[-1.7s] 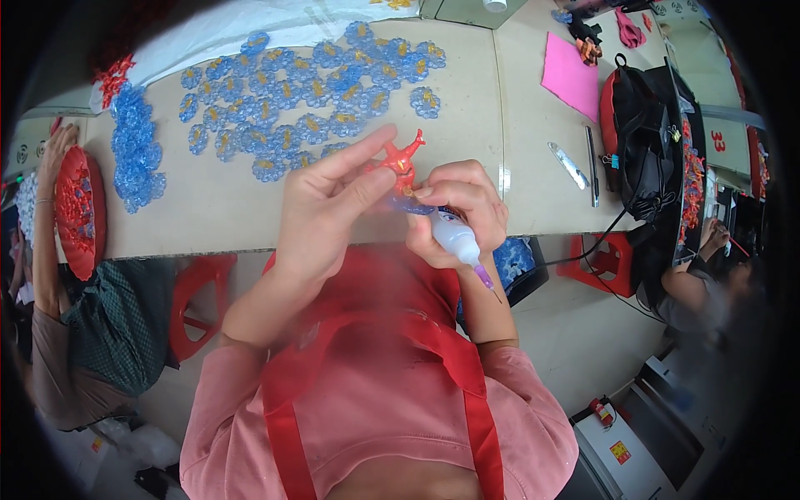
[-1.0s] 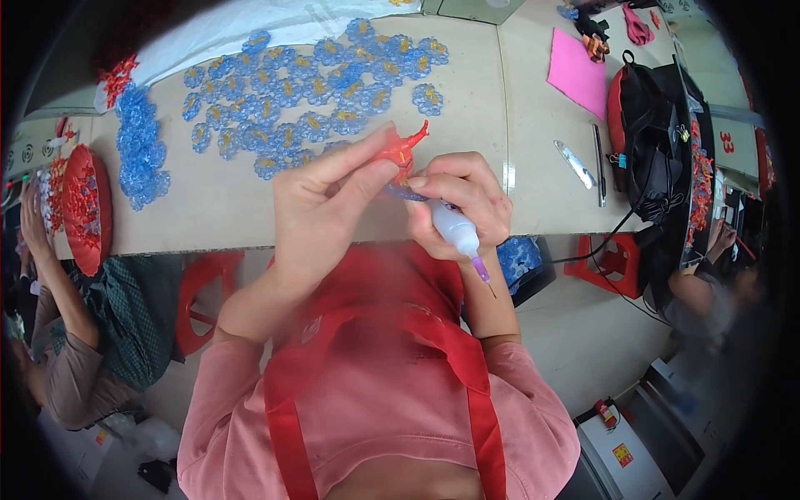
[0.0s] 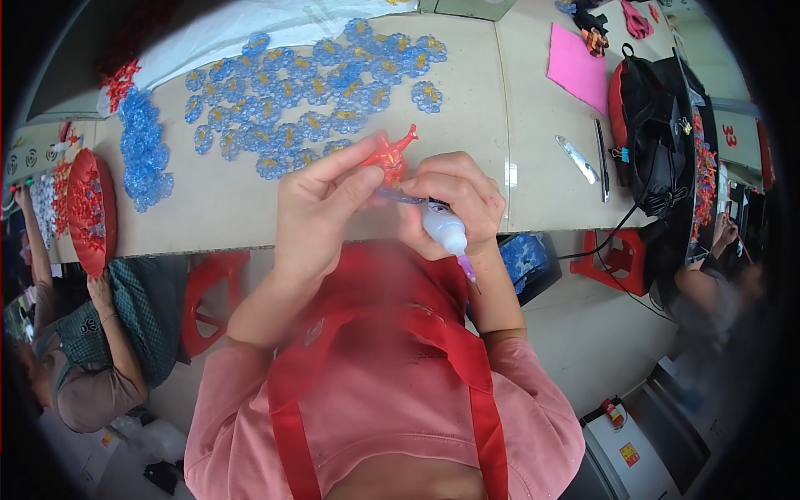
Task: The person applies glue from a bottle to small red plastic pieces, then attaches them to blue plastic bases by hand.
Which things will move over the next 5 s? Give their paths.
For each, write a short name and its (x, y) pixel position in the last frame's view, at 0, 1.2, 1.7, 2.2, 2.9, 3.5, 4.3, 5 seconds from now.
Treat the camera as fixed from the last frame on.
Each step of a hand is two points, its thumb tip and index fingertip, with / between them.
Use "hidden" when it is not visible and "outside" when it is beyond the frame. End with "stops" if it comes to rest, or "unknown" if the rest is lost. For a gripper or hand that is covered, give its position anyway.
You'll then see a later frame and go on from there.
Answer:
white glue bottle with purple nozzle: (445, 227) (414, 231) (436, 226) (438, 214) (434, 276) (438, 270) (435, 266) (437, 256)
small red plastic figure: (391, 157) (369, 156) (379, 160) (384, 149) (374, 200) (382, 189) (376, 189) (381, 179)
translucent blue plastic base: (400, 195) (374, 197) (392, 201) (397, 185) (380, 237) (388, 232) (380, 230) (389, 222)
left hand: (373, 171)/(376, 139) (358, 182)/(357, 147) (370, 186)/(365, 152) (372, 173)/(369, 144) (357, 219)/(359, 171) (366, 210)/(370, 161) (362, 211)/(366, 159) (367, 203)/(374, 152)
right hand: (410, 197)/(414, 184) (390, 202)/(396, 189) (398, 202)/(408, 189) (396, 189)/(411, 174) (390, 229)/(399, 230) (398, 226)/(407, 223) (396, 221)/(400, 225) (397, 219)/(412, 212)

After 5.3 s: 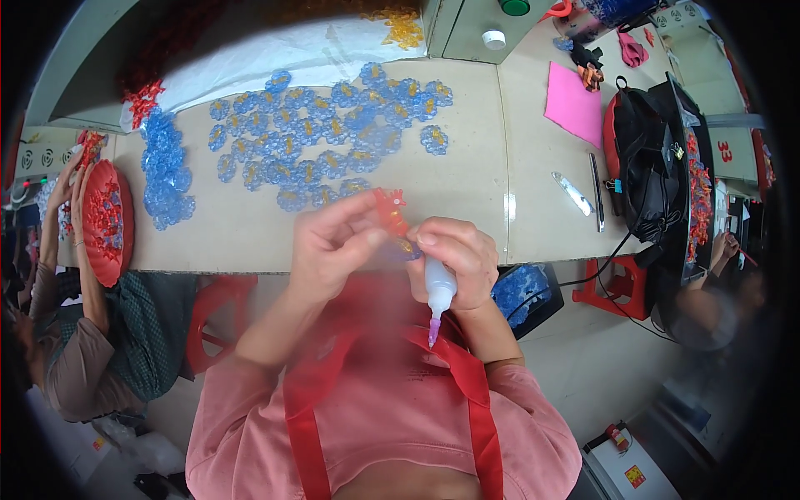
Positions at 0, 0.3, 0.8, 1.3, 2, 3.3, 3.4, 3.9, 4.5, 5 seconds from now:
translucent blue plastic base: (399, 250) (398, 254) (402, 258) (407, 257) (406, 259) (409, 257) (408, 257) (408, 252) (407, 264) (405, 248)
right hand: (411, 246)/(422, 238) (405, 249)/(412, 242) (411, 253)/(432, 250) (411, 248)/(435, 246) (412, 248)/(435, 246) (416, 248)/(439, 242) (416, 248)/(437, 242) (418, 248)/(437, 237) (418, 252)/(439, 244) (413, 249)/(438, 229)

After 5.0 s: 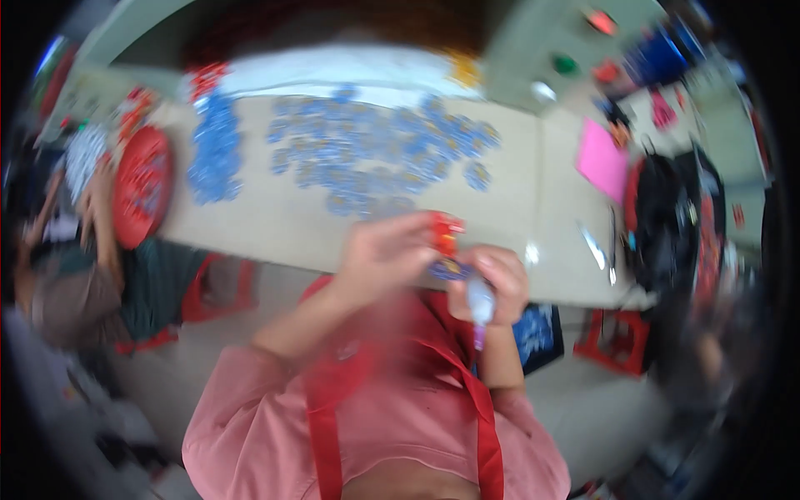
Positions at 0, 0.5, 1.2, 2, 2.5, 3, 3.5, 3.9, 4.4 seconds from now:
white glue bottle with purple nozzle: (480, 297) (499, 264) (509, 269) (513, 286) (511, 276) (515, 249) (517, 291) (473, 307) (467, 307)
small red plastic figure: (445, 234) (167, 178) hidden hidden hidden hidden hidden hidden hidden
small red plastic figure: hidden hidden hidden hidden hidden (434, 226) (411, 204) stops
left hand: (428, 252)/(442, 219) (184, 184)/(172, 174) (164, 192)/(155, 197) (244, 55)/(239, 53) (263, 30)/(254, 28) (426, 231)/(437, 203) (390, 197)/(415, 188) (394, 188)/(413, 171) (393, 195)/(407, 173)
right hand: (453, 271)/(482, 255) (475, 241)/(506, 216) (489, 242)/(500, 227) (496, 256)/(506, 244) (485, 254)/(504, 234) (489, 250)/(521, 214) (489, 297)/(530, 262) (448, 296)/(476, 273) (445, 296)/(464, 272)

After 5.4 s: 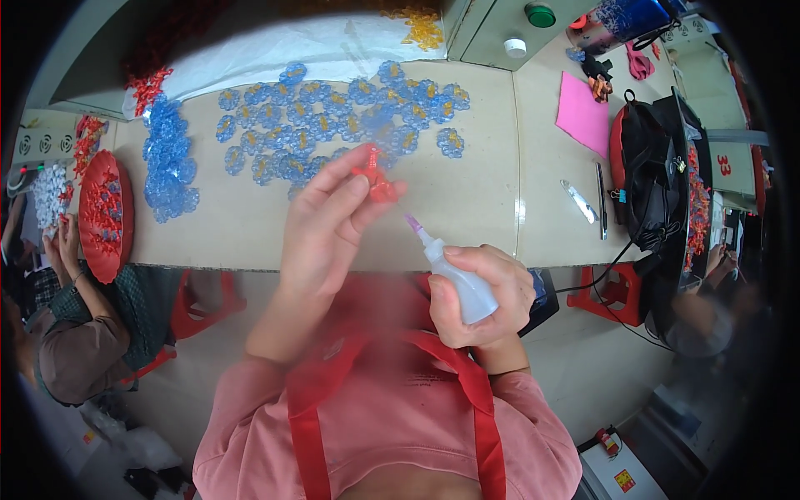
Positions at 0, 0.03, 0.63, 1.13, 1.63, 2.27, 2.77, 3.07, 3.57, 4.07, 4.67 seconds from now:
white glue bottle with purple nozzle: (462, 285) (462, 285) (464, 277) (464, 143) (491, 169) (513, 242) (502, 235) (498, 235) (500, 255) (499, 250) (499, 258)
small red plastic figure: (376, 180) (376, 180) (375, 176) (358, 169) (372, 175) (388, 185) (412, 208) (416, 212) (420, 211) (416, 209) (422, 219)
translucent blue plastic base: (450, 142) (450, 142) (450, 142) (446, 143) (460, 150) (459, 237) (465, 251) (463, 252) (456, 253) stops
left hand: (357, 181)/(368, 153) (357, 181)/(367, 153) (356, 176)/(370, 153) (339, 172)/(353, 149) (353, 177)/(368, 155) (372, 190)/(383, 162) (392, 215)/(404, 183) (396, 219)/(408, 188) (400, 218)/(412, 188) (397, 218)/(407, 184) (409, 234)/(412, 194)
right hand: (435, 273)/(457, 248) (434, 272)/(456, 249) (440, 266)/(460, 242) (448, 154)/(471, 132) (462, 167)/(482, 149) (471, 246)/(473, 226) (466, 251)/(467, 229) (476, 261)/(474, 235) (464, 264)/(481, 230) (459, 268)/(475, 245) (455, 268)/(472, 250)

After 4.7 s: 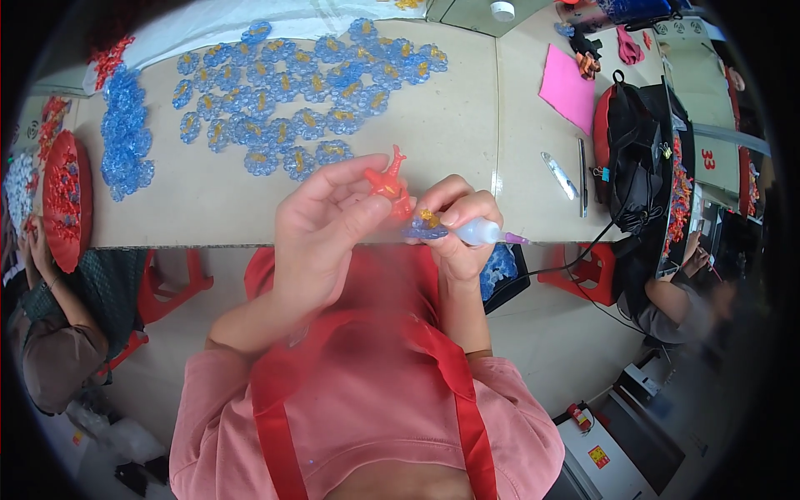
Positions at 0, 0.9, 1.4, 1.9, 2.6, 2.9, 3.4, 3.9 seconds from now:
white glue bottle with purple nozzle: (478, 231) (469, 259) (451, 266) (439, 249) (433, 239) (419, 238) (423, 238) (439, 231)
small red plastic figure: (390, 185) (393, 201) (389, 197) (388, 181) (377, 167) (367, 162) (367, 168) (373, 169)
translucent blue plastic base: (426, 226) (411, 237) (399, 241) (394, 222) (384, 209) (373, 201) (372, 206) (385, 210)
left hand: (375, 202)/(380, 157) (379, 216)/(387, 172) (375, 207)/(383, 168) (380, 188)/(384, 155) (367, 186)/(366, 150) (359, 176)/(357, 147) (354, 182)/(355, 155) (359, 176)/(358, 152)
right hand: (427, 241)/(447, 221) (421, 236)/(433, 234) (413, 228)/(418, 226) (404, 215)/(414, 210) (401, 204)/(402, 196) (394, 204)/(394, 191) (394, 208)/(394, 195) (401, 203)/(407, 195)

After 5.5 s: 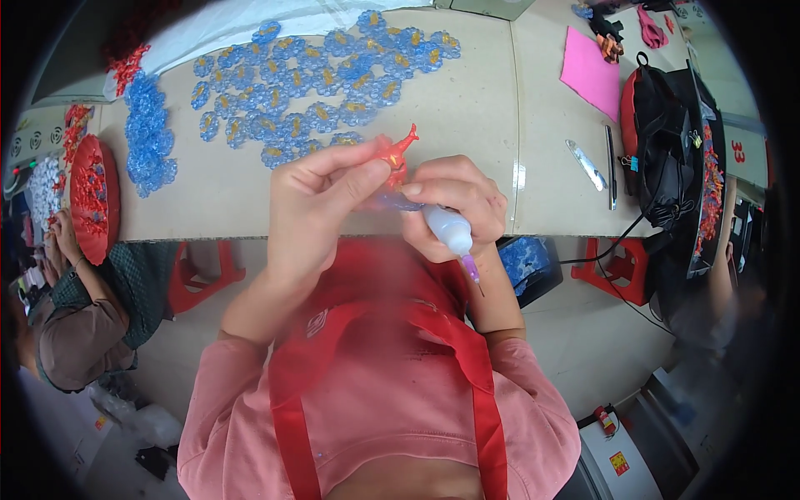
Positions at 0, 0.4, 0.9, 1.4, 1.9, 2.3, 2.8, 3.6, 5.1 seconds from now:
white glue bottle with purple nozzle: (449, 227) (444, 225) (436, 228) (438, 223) (426, 238) (426, 231) (449, 220) (471, 228) (462, 240)
small red plastic figure: (394, 159) (385, 158) (378, 158) (376, 162) (370, 168) (373, 160) (376, 162) (404, 164) (398, 169)
translucent blue plastic base: (399, 201) (393, 201) (388, 200) (386, 205) (384, 210) (381, 203) (396, 203) (421, 206) (410, 212)
left hand: (377, 168)/(385, 144) (370, 176)/(370, 148) (365, 178)/(363, 151) (376, 201)/(363, 150) (362, 203)/(357, 156) (366, 191)/(360, 153) (371, 199)/(371, 150) (393, 200)/(392, 149) (389, 197)/(399, 151)
right hand: (410, 194)/(417, 184) (408, 195)/(407, 187) (402, 196)/(398, 188) (406, 202)/(403, 189) (400, 212)/(400, 201) (406, 211)/(406, 198) (394, 215)/(411, 190) (419, 207)/(445, 177) (423, 198)/(433, 190)

